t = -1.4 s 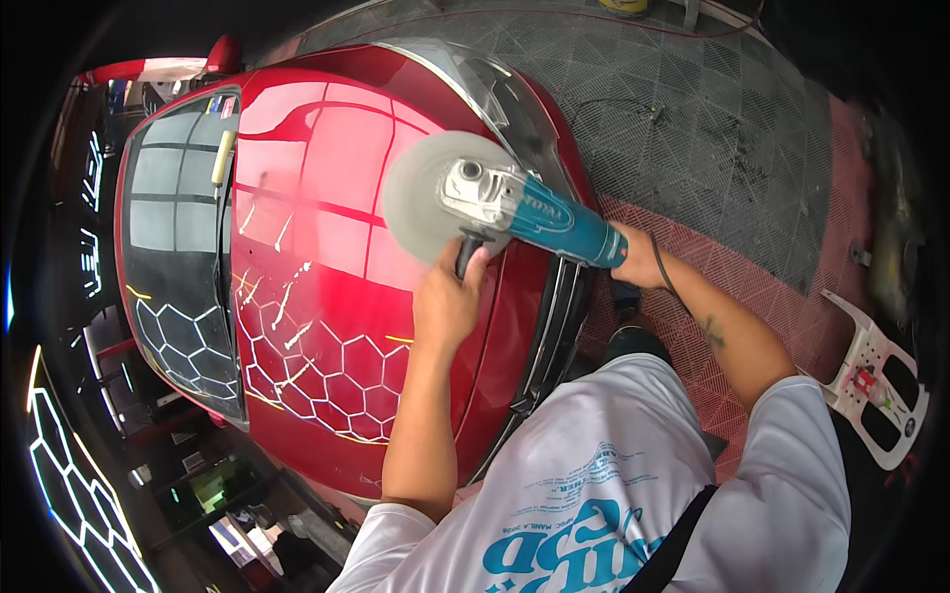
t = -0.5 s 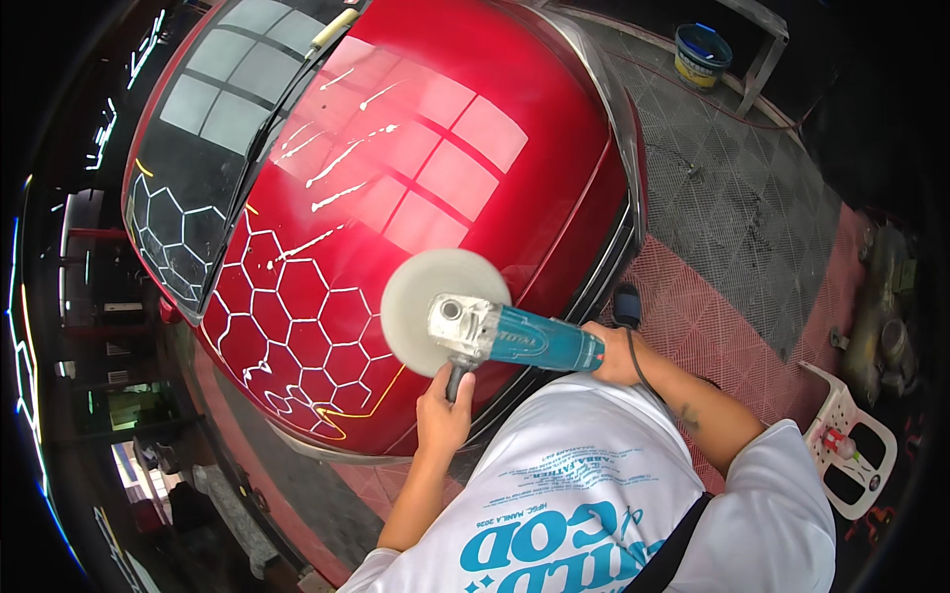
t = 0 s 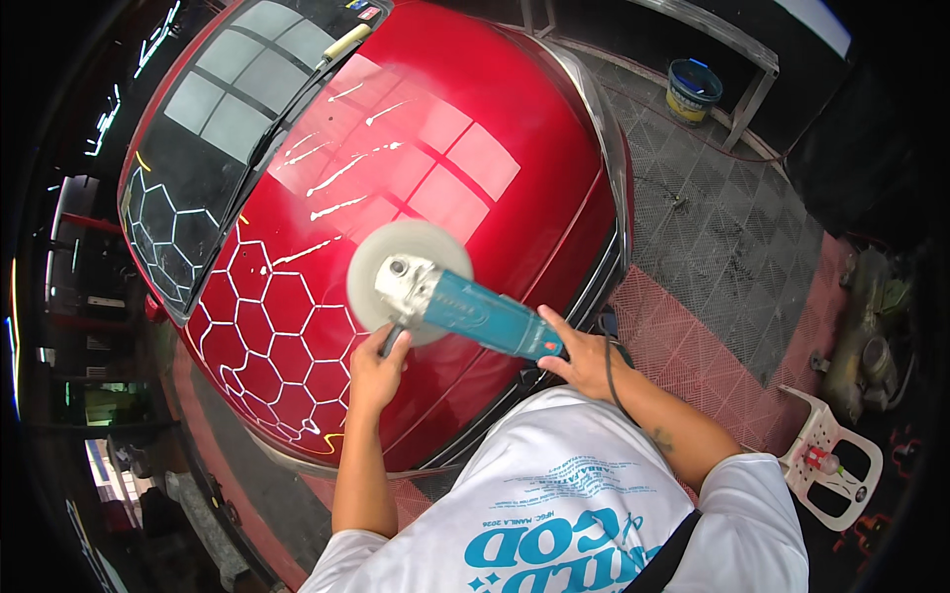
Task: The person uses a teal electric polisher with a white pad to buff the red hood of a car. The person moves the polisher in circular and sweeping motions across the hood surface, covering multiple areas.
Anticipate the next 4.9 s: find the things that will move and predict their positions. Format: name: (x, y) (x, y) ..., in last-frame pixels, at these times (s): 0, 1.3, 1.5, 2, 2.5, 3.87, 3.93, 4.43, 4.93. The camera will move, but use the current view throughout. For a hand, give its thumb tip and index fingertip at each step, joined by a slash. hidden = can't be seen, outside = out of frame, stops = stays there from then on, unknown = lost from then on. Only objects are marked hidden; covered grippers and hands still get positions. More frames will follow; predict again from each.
teal electric polisher with white pad: (442, 301) (518, 242) (503, 262) (454, 314) (438, 300) (309, 266) (288, 284) (321, 274) (442, 211)
left hand: (407, 333)/(404, 329) (479, 265)/(466, 277) (464, 288)/(453, 294) (417, 354)/(410, 350) (410, 340)/(403, 335) (290, 281)/(329, 256) (277, 292)/(316, 265) (322, 286)/(357, 258) (454, 216)/(474, 210)
right hand: (541, 362)/(547, 306) (602, 320)/(605, 289) (591, 336)/(596, 299) (553, 374)/(556, 323) (545, 349)/(543, 291) (371, 335)/(375, 276) (357, 341)/(358, 282) (405, 331)/(412, 278) (512, 311)/(520, 285)

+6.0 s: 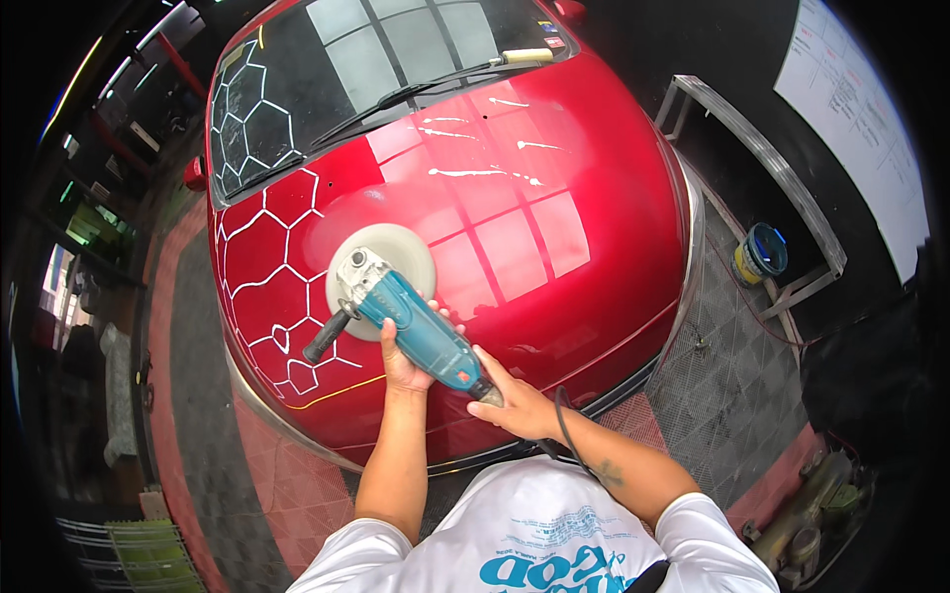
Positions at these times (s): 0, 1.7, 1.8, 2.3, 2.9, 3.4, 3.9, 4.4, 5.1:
teal electric polisher with white pad: (393, 301) (496, 265) (467, 278) (548, 263) (487, 262) (528, 329) (553, 316) (559, 288) (513, 289)
left hand: (384, 320)/(423, 293) (503, 281)/(525, 275) (465, 297)/(494, 277) (566, 283)/(582, 273) (498, 274)/(521, 268) (552, 336)/(559, 314) (574, 327)/(585, 315) (584, 309)/(592, 300) (535, 303)/(544, 295)
right hand: (471, 410)/(483, 348) (565, 369)/(567, 332) (538, 379)/(547, 327) (606, 370)/(617, 332) (565, 363)/(567, 326) (613, 406)/(613, 356) (632, 406)/(634, 357) (635, 389)/(638, 341) (591, 389)/(591, 351)

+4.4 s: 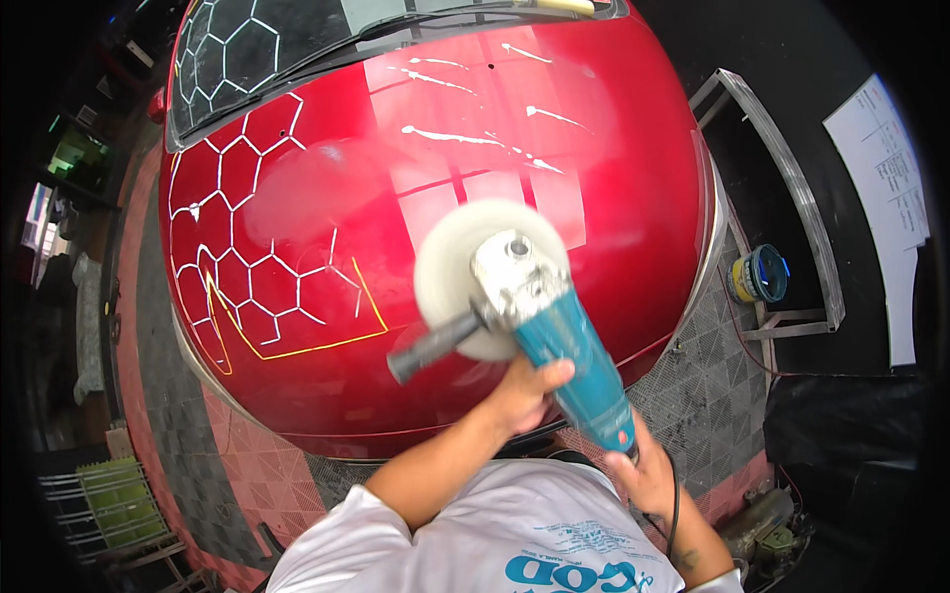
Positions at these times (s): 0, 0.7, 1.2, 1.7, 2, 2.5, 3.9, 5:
teal electric polisher with white pad: (543, 317) (484, 310) (366, 307) (616, 306) (539, 313) (412, 317) (397, 282) (604, 332)
left hand: (569, 367)/(581, 341) (508, 350)/(523, 320) (363, 347)/(408, 297) (631, 351)/(635, 326) (569, 360)/(576, 334) (422, 361)/(461, 319) (413, 313)/(439, 297) (543, 378)/(528, 335)
right hand: (604, 459)/(621, 397) (555, 455)/(565, 394) (461, 434)/(480, 362) (628, 428)/(623, 417) (587, 448)/(587, 413) (489, 449)/(509, 381) (483, 423)/(490, 366) (591, 439)/(616, 411)

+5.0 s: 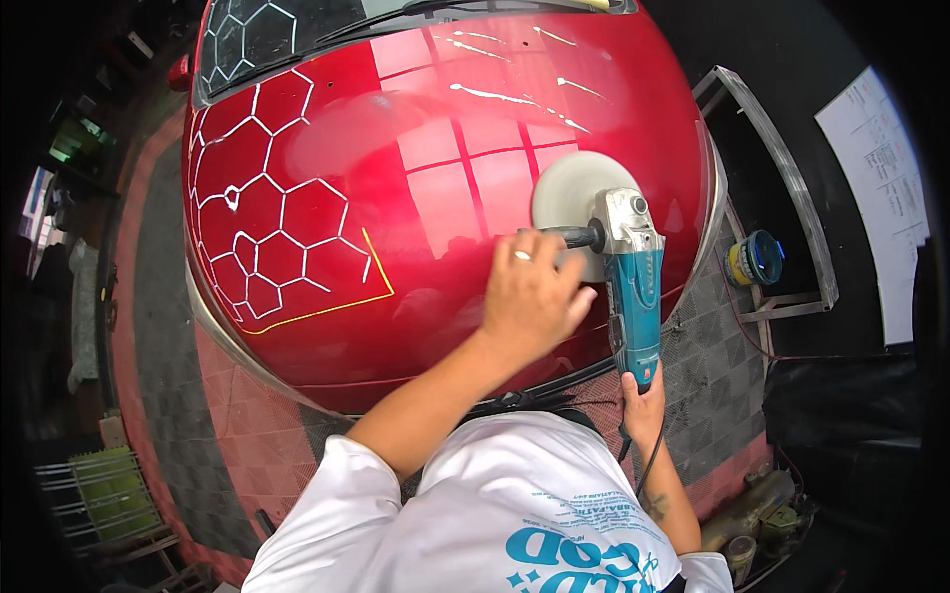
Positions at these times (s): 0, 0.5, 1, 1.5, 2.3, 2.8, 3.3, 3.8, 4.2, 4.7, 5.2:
teal electric polisher with white pad: (632, 264) (413, 291) (607, 256) (561, 254) (358, 320) (599, 298) (580, 329) (425, 306) (550, 222) (552, 241) (523, 279)
left hand: (586, 296)/(574, 252) (366, 318)/(351, 303) (557, 257)/(540, 232) (505, 262)/(485, 240) (314, 359)/(300, 342) (558, 330)/(542, 297) (544, 355)/(526, 328) (372, 345)/(367, 341) (495, 241)/(475, 223) (497, 250)/(478, 236) (469, 296)/(446, 277)
right hand: (621, 374)/(640, 352) (496, 392)/(523, 326) (638, 364)/(654, 328) (614, 373)/(620, 334) (459, 392)/(471, 326) (641, 387)/(648, 356) (643, 394)/(639, 359) (558, 386)/(547, 317) (640, 336)/(639, 281) (637, 360)/(630, 309) (614, 390)/(610, 333)

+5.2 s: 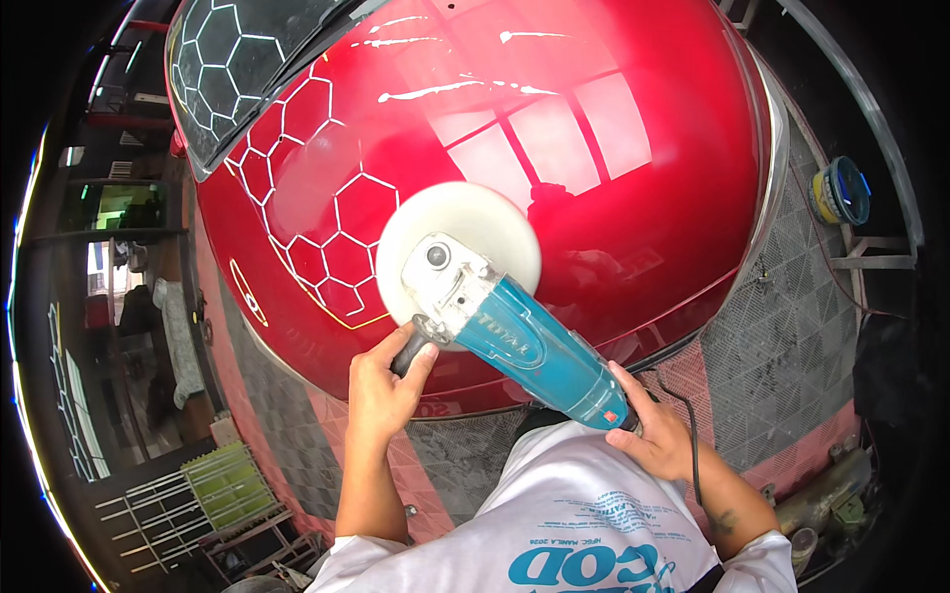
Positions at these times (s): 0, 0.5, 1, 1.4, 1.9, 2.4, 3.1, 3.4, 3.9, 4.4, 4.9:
teal electric polisher with white pad: (493, 316) (379, 314) (634, 249) (464, 263) (380, 279) (645, 288) (354, 346) (396, 361) (657, 306) (503, 366) (361, 350)
left hand: (430, 349)/(414, 324) (344, 342)/(342, 330) (552, 265)/(538, 237) (389, 292)/(384, 273) (344, 309)/(340, 296) (569, 317)/(557, 295) (325, 378)/(323, 366) (361, 397)/(354, 379) (595, 322)/(578, 303) (442, 398)/(438, 375) (337, 372)/(332, 354)
right hand: (605, 441)/(618, 360) (500, 417)/(505, 338) (689, 396)/(699, 355) (564, 413)/(588, 346) (495, 399)/(524, 315) (669, 423)/(681, 410) (451, 432)/(461, 363) (506, 431)/(510, 365) (660, 411)/(665, 418) (564, 451)/(575, 431) (456, 442)/(465, 375)

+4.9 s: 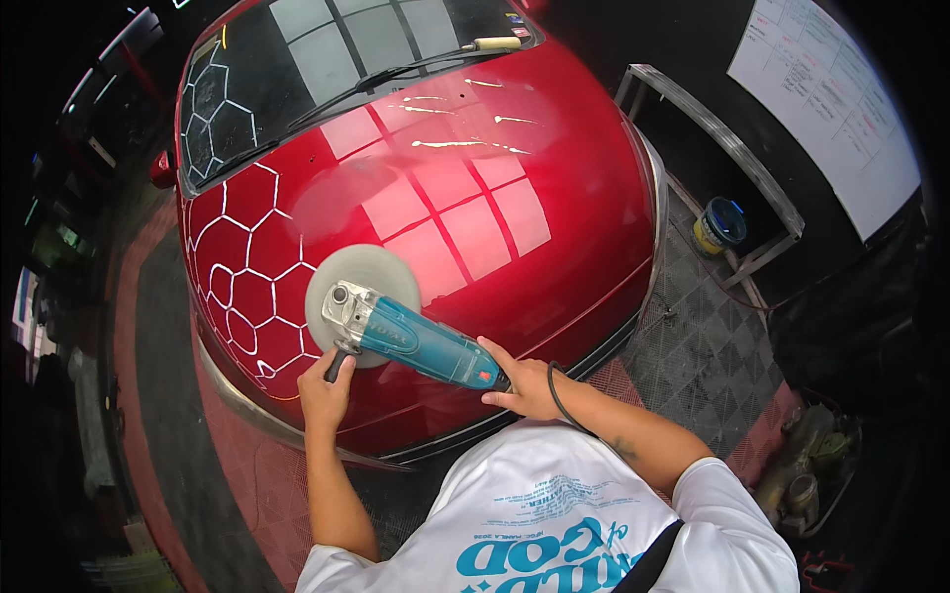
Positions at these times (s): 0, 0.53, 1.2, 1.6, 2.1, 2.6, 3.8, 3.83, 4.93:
teal electric polisher with white pad: (389, 326) (518, 280) (621, 175) (607, 144) (528, 156) (486, 185) (426, 187) (417, 178) (516, 147)
left hand: (351, 361)/(342, 350) (483, 302)/(467, 287) (627, 217)/(605, 228) (619, 149)/(620, 161) (533, 162)/(552, 169) (505, 199)/(520, 189) (414, 203)/(433, 186) (400, 197)/(423, 180) (527, 156)/(539, 165)
right hand: (489, 401)/(488, 336) (584, 367)/(589, 314) (647, 263)/(647, 251) (628, 220)/(631, 215) (565, 241)/(575, 211) (569, 284)/(568, 239) (519, 266)/(509, 217) (514, 260)/(501, 209) (577, 252)/(573, 218)

